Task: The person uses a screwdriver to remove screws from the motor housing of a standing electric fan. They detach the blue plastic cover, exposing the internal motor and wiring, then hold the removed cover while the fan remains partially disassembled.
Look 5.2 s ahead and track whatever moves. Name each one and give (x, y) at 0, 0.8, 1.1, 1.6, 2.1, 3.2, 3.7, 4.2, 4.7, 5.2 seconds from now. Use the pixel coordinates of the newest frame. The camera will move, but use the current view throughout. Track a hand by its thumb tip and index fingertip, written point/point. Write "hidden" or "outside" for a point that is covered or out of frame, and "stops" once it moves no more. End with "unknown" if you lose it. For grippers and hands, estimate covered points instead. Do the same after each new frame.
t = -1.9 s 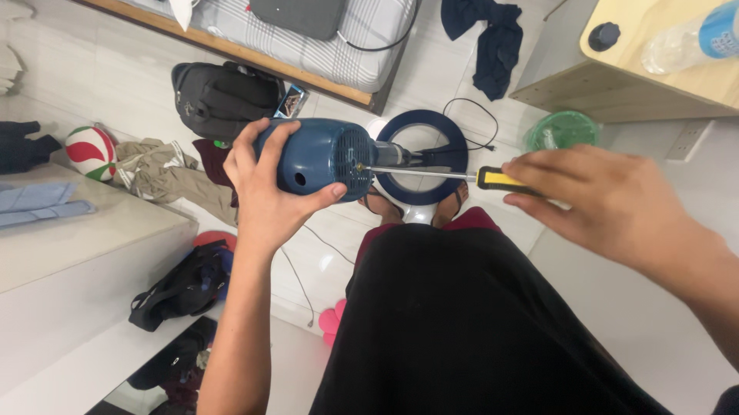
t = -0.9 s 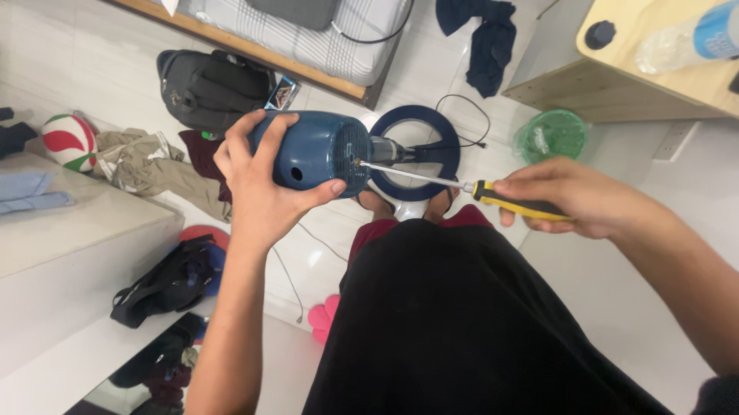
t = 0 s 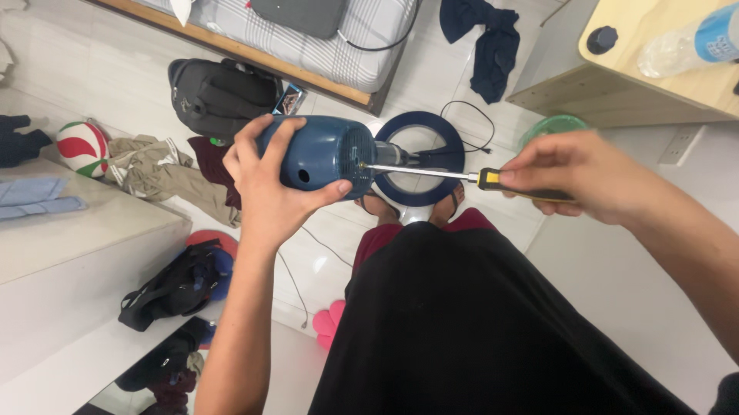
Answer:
blue standing fan with motor housing: (323, 156) (318, 152) (317, 154) (320, 157) (318, 153) (319, 147) (323, 145) (346, 170) (407, 182) (412, 186)
yellow and black screwdriver: (485, 179) (481, 174) (480, 172) (478, 181) (484, 176) (479, 191) (510, 148) (378, 145) (450, 147) (461, 153)
left hand: (348, 188)/(302, 128) (344, 186)/(296, 125) (346, 186)/(298, 125) (345, 191)/(297, 128) (343, 188)/(295, 125) (342, 185)/(294, 120) (336, 202)/(294, 113) (347, 221)/(313, 137) (370, 235)/(369, 159) (375, 234)/(373, 162)
right hand: (509, 181)/(506, 181) (498, 186)/(489, 166) (512, 158)/(516, 189) (513, 210)/(505, 186) (522, 171)/(511, 178) (496, 177)/(482, 217) (466, 192)/(477, 164) (390, 229)/(393, 119) (454, 225)/(454, 130) (450, 234)/(451, 142)

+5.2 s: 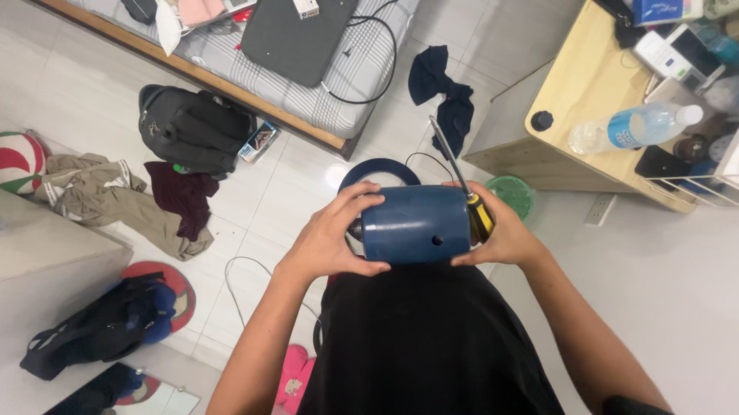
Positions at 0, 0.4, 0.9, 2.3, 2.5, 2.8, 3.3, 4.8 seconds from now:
blue standing fan with motor housing: (416, 224) (421, 227) (421, 229) (356, 228) (357, 234) (355, 237) (366, 217) (352, 233)
yellow and black screwdriver: (471, 197) (476, 199) (477, 204) (629, 153) (612, 140) (616, 150) (609, 168) (609, 168)
left hand: (383, 270)/(380, 202) (386, 272)/(384, 203) (388, 273)/(383, 204) (353, 267)/(326, 224) (360, 273)/(328, 222) (338, 281)/(300, 222) (274, 244)/(301, 220) (281, 222)/(305, 196)
right hand: (450, 266)/(447, 185) (458, 267)/(455, 187) (458, 272)/(455, 191) (618, 152)/(628, 145) (602, 134)/(616, 130) (605, 145)/(619, 138) (444, 275)/(454, 193) (388, 227)/(377, 186)

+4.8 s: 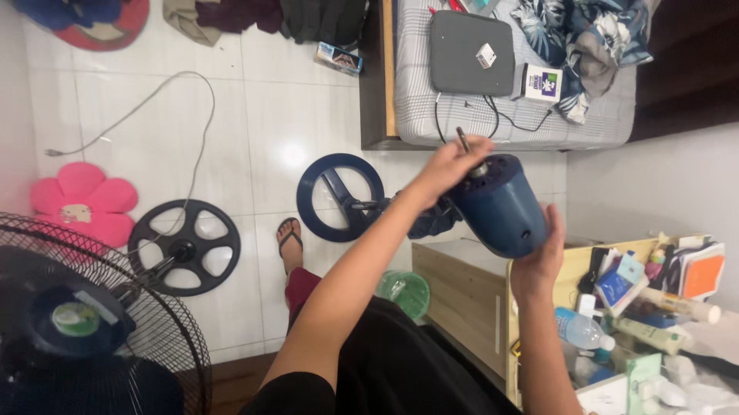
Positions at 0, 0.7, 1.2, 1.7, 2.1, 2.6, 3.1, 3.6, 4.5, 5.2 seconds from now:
blue standing fan with motor housing: (499, 207) (500, 218) (497, 214) (509, 220) (505, 220) (511, 223) (509, 224) (508, 213) (520, 215) (513, 215)
left hand: (483, 142)/(491, 149) (331, 83)/(382, 64) (407, 91)/(440, 80) (451, 131)/(470, 126) (419, 88)/(446, 77) (456, 126)/(470, 116) (468, 126)/(504, 153) (429, 130)/(456, 137) (432, 141)/(431, 155) (446, 147)/(466, 106)
right hand: (560, 233)/(552, 203) (555, 228)/(543, 212) (554, 231)/(541, 215) (561, 230)/(546, 218) (560, 232)/(545, 217) (566, 234)/(551, 223) (566, 232)/(552, 223) (563, 214)/(551, 206) (561, 222)/(555, 206) (558, 225)/(549, 207)

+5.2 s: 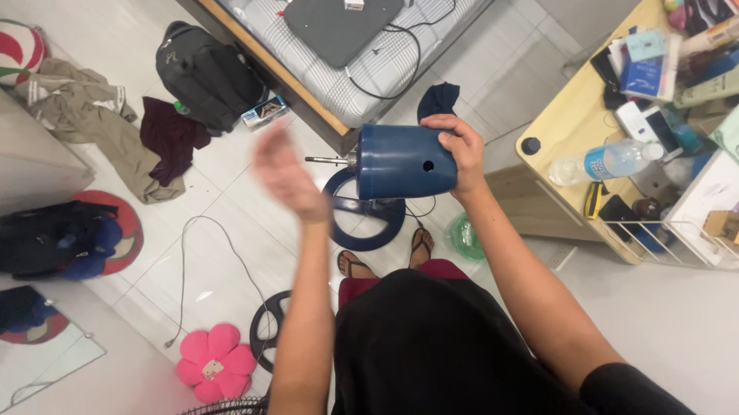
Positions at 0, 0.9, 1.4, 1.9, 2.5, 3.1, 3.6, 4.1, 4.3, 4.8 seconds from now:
blue standing fan with motor housing: (405, 161) (402, 155) (409, 175) (409, 175) (490, 115) (536, 121) (536, 118) (517, 121) (518, 120) (510, 120)
left hand: (267, 186)/(263, 139) (219, 190)/(212, 171) (83, 180)/(127, 107) (295, 101)/(327, 121) (460, 104)/(481, 82) (518, 112)/(521, 94) (532, 62)/(517, 82) (536, 112)/(514, 109) stops
right hand: (446, 138)/(431, 128) (460, 128)/(446, 121) (385, 238)/(374, 239) (344, 242)/(339, 237) (473, 159)/(478, 151) (518, 151)/(517, 150) (525, 167)/(514, 149) (531, 136)/(512, 123) (528, 135)/(512, 122) (529, 144)/(513, 125)

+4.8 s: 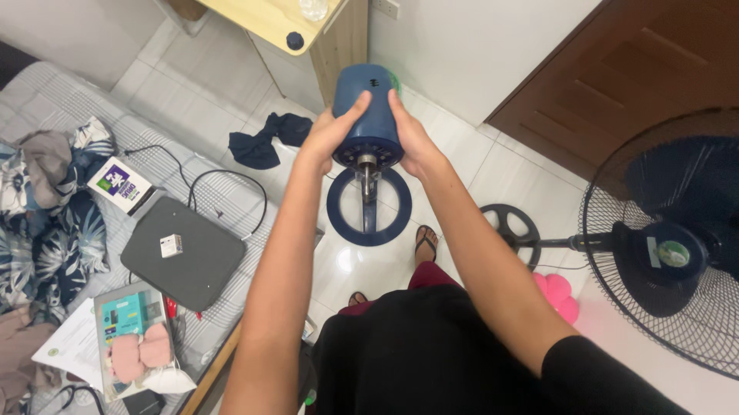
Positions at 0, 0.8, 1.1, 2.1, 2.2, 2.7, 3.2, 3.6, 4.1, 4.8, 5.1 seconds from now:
blue standing fan with motor housing: (368, 113) (367, 130) (370, 138) (329, 215) (326, 220) (333, 228) (327, 229) (306, 252) (300, 239) (357, 88) (364, 77)
left hand: (359, 93)/(355, 106) (357, 119)/(354, 117) (359, 126)/(355, 123) (313, 212)/(313, 194) (310, 228)/(308, 202) (314, 231)/(323, 210) (302, 233)/(315, 210) (271, 262)/(295, 241) (246, 262)/(273, 243) (331, 74)/(352, 76) (325, 65)/(350, 74)
right hand: (398, 91)/(376, 101) (397, 110)/(372, 117) (403, 121)/(381, 122) (367, 204)/(360, 193) (362, 213)/(353, 200) (369, 220)/(353, 212) (368, 220)/(352, 213) (355, 256)/(343, 234) (364, 213)/(343, 212) (394, 86)/(373, 96) (404, 75)/(383, 88)

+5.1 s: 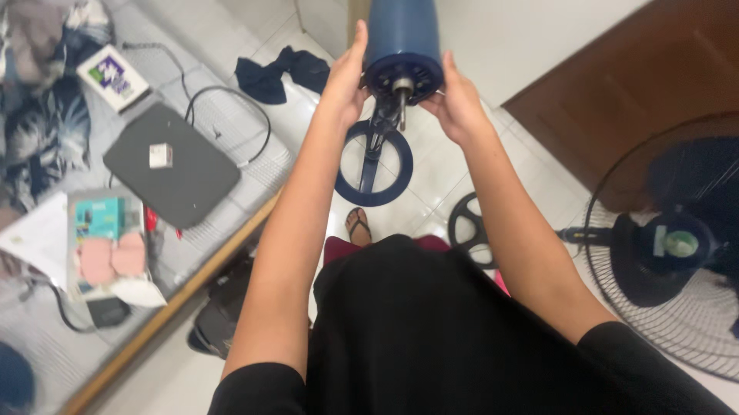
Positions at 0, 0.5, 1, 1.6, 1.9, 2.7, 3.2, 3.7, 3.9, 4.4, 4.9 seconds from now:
blue standing fan with motor housing: (402, 46) (393, 49) (402, 54) (405, 89) (390, 106) (372, 139) (372, 129) stops
left hand: (360, 24)/(385, 40) (367, 71)/(355, 52) (383, 84)/(369, 63) (377, 143)/(388, 49) (359, 166)/(361, 75) (416, 179)/(322, 153) (421, 174)/(339, 136) (419, 161)/(338, 118) (421, 164)/(337, 126) (424, 164)/(337, 125) (422, 166)/(337, 134)
right hand: (451, 52)/(420, 62) (420, 77)/(414, 73) (432, 79)/(430, 79) (413, 149)/(444, 59) (428, 173)/(435, 83) (384, 49)/(333, 91) (400, 54)/(355, 81) (400, 47)/(354, 71) (390, 49)/(349, 72) (378, 63)/(340, 73) outside/(353, 9)

